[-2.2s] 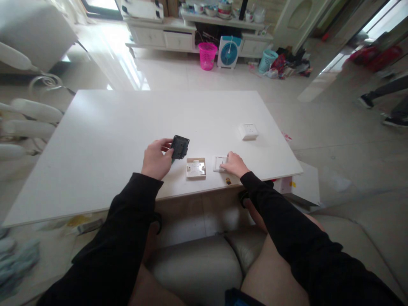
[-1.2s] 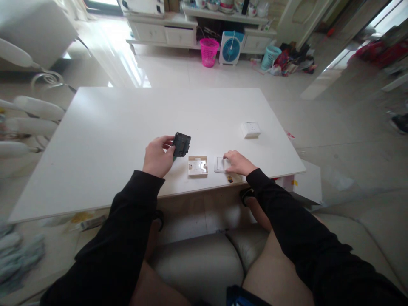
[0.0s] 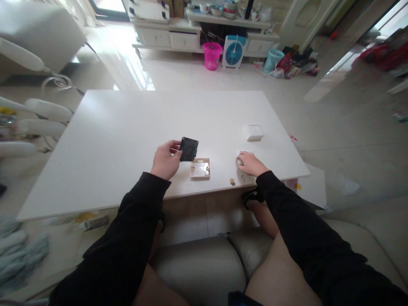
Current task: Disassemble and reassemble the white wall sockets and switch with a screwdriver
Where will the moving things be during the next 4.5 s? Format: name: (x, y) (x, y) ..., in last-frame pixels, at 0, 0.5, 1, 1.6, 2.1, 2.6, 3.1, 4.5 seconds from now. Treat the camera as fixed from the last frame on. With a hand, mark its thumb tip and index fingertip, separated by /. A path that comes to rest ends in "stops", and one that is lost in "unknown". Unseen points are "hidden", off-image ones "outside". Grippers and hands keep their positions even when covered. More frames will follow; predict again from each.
black socket module: (189, 149) (206, 161) (230, 156) (228, 152) stops
white socket mounting box: (200, 168) (200, 168) (200, 168) (208, 166) (212, 147) (188, 155) (211, 146) (211, 169)
white socket faceplate: (244, 159) (252, 157) stops
left hand: (181, 153)/(184, 146) (200, 162)/(201, 156) (196, 175)/(197, 169) (201, 173)/(201, 174) (193, 151)/(190, 145) (187, 150)/(195, 148) (197, 166)/(199, 161) (192, 173)/(198, 167)
right hand: (240, 165)/(236, 161) (206, 176)/(205, 152) (231, 163)/(234, 154) (220, 159)/(220, 158) (217, 149)/(220, 149) (201, 162)/(201, 149) (219, 143)/(223, 144) (217, 161)/(217, 157)

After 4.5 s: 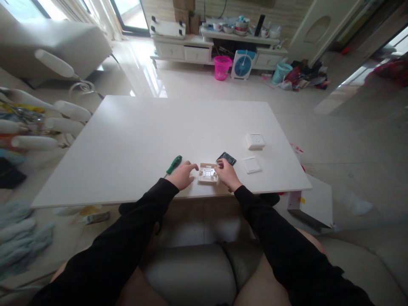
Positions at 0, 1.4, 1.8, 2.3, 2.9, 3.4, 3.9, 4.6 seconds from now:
black socket module: (227, 159) (212, 170) (210, 167) (207, 170) (206, 164) (206, 159) (208, 169) (208, 171)
white socket mounting box: (208, 173) hidden (201, 183) stops
left hand: (191, 177)/(198, 172) (209, 181)/(211, 154) (210, 177)/(208, 155) (204, 166)/(205, 161) (205, 169)/(203, 154) (202, 158)/(195, 156) (209, 172)/(206, 166) (198, 172)/(195, 163)
right hand: (216, 167)/(216, 163) (218, 163)/(211, 167) (214, 162)/(211, 161) (209, 167)/(208, 164) (208, 166)/(211, 157) (216, 171)/(214, 154) (215, 158)/(215, 160) (211, 181)/(207, 163)

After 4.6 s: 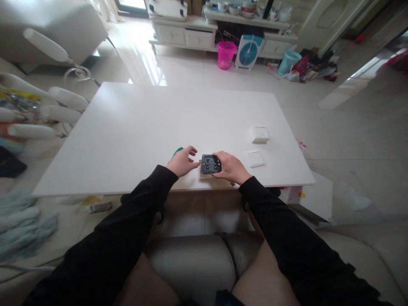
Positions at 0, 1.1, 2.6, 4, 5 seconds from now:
black socket module: (211, 164) (207, 170) (203, 169) stops
green-handled screwdriver: (177, 151) (177, 151) (175, 130) (157, 120) (156, 120)
small metal screw: hidden hidden (185, 165) (200, 153) (198, 153)
left hand: (200, 165)/(198, 155) (201, 179)/(204, 160) (187, 132)/(178, 131) (171, 115)/(167, 117) (173, 117)/(169, 118)
right hand: (214, 174)/(210, 155) (209, 177)/(207, 161) (200, 162)/(199, 162) (197, 153)/(199, 153) (196, 154)/(198, 153)

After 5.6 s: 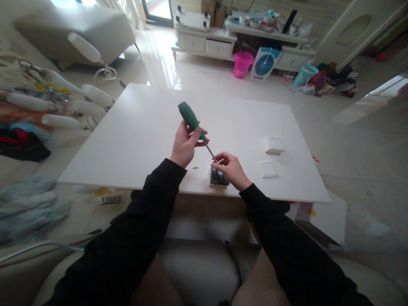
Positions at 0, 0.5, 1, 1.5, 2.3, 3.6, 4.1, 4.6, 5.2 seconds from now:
black socket module: (219, 175) (220, 175) (213, 176) (205, 178) (206, 179) stops
white socket mounting box: (219, 184) (219, 184) (211, 186) (204, 188) stops
green-handled screwdriver: (195, 128) (199, 130) (202, 131) (212, 145) (216, 150) (218, 153) (218, 154) (221, 156) (221, 159)
left hand: (203, 125)/(199, 123) (206, 129)/(202, 123) (209, 133)/(207, 126) (217, 150)/(216, 145) (220, 157)/(218, 153) (221, 159)/(221, 154) (221, 160)/(221, 155) (223, 163)/(223, 159) (223, 167)/(223, 162)
right hand: (210, 164)/(213, 161) (224, 188)/(223, 163) (217, 188)/(215, 171) (209, 191)/(209, 172) (209, 191)/(209, 172) (209, 190)/(208, 169) stops

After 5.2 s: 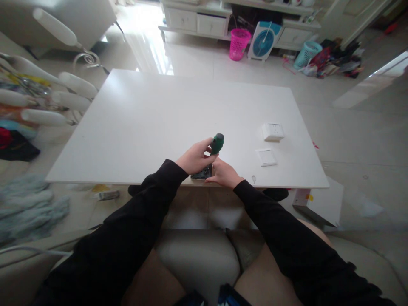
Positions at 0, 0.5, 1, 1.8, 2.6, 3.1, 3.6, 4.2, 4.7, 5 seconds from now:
green-handled screwdriver: (215, 148) (213, 151) (210, 149) (209, 158) (213, 160) (211, 157) (212, 154) (213, 157) (215, 156) (211, 157)
left hand: (218, 157)/(218, 152) (221, 156)/(217, 152) (217, 155)/(217, 143) (219, 144)/(214, 152) (227, 147)/(222, 155) (222, 140)/(215, 150) (220, 137)/(218, 148) (223, 139)/(219, 151) (224, 138)/(222, 154) (224, 142)/(216, 153)

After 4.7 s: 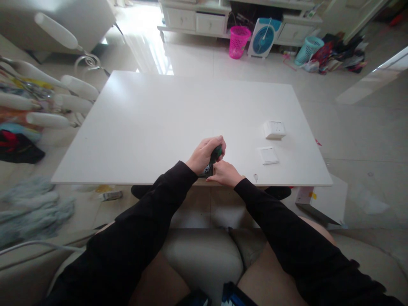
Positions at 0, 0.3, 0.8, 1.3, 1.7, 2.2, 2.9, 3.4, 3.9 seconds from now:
left hand: (225, 136)/(223, 152) (225, 141)/(218, 151) (224, 135)/(222, 148) (229, 143)/(222, 151) (225, 138)/(219, 148) (225, 145)/(215, 155) (220, 125)/(218, 150) (226, 141)/(220, 155) (216, 128)/(215, 151)

